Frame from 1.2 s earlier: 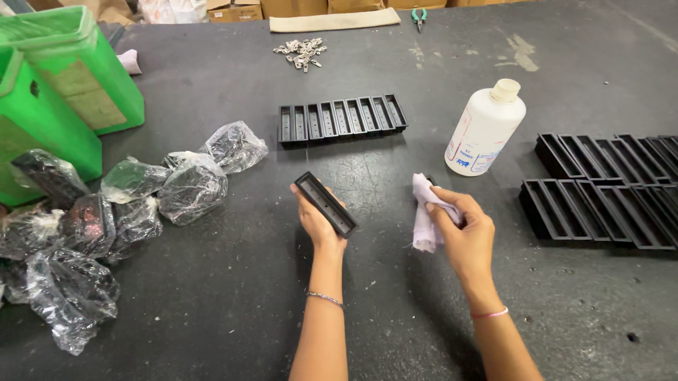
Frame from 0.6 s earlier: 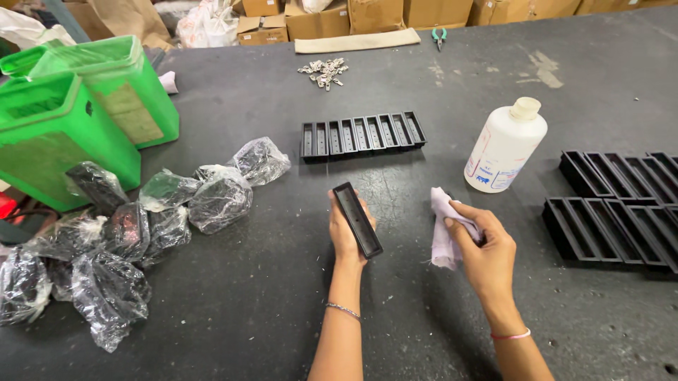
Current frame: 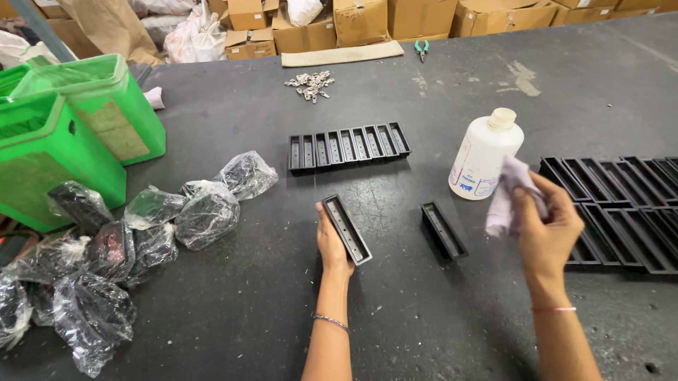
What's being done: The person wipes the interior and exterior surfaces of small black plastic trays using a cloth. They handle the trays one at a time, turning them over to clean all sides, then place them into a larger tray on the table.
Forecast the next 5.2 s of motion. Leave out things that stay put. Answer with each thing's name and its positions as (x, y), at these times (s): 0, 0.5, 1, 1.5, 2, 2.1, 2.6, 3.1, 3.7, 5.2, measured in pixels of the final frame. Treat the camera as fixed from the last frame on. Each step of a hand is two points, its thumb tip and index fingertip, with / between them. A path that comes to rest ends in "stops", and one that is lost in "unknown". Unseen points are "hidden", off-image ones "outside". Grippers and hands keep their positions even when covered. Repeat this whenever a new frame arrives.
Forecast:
small black plastic tray: (346, 230) (398, 247) (412, 248) (405, 260) (386, 241) (368, 219) (368, 210) (399, 182) (422, 136) (414, 137)
pale lilac cloth: (509, 197) (439, 231) (436, 232) (470, 228) (510, 214) (509, 214) stops
left hand: (317, 207)/(343, 214) (386, 215)/(395, 216) (411, 227)/(411, 225) (390, 221)/(412, 229) (362, 220)/(377, 222) (341, 211)/(348, 206) (365, 244)/(345, 208) (397, 198)/(393, 190) (436, 144)/(435, 142) (416, 157)/(405, 143)
right hand: (519, 189)/(528, 173) (443, 230)/(450, 207) (435, 247)/(440, 219) (476, 219)/(481, 201) (519, 203)/(529, 193) stops

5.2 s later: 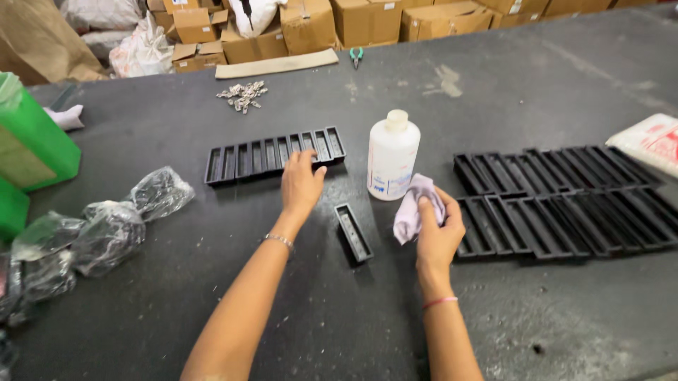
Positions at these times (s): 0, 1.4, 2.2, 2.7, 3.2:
pale lilac cloth: (414, 208) (345, 248) (337, 258) (326, 267) (414, 97)
small black plastic tray: (353, 234) (278, 230) (265, 234) stops
left hand: (328, 163)/(317, 149) (314, 240)/(307, 237) (316, 243)/(324, 233) (314, 243)/(314, 229) (264, 229)/(263, 224)
right hand: (423, 200)/(431, 190) (363, 223)/(366, 229) (362, 229)/(348, 235) (341, 242)/(337, 252) (402, 77)/(417, 73)

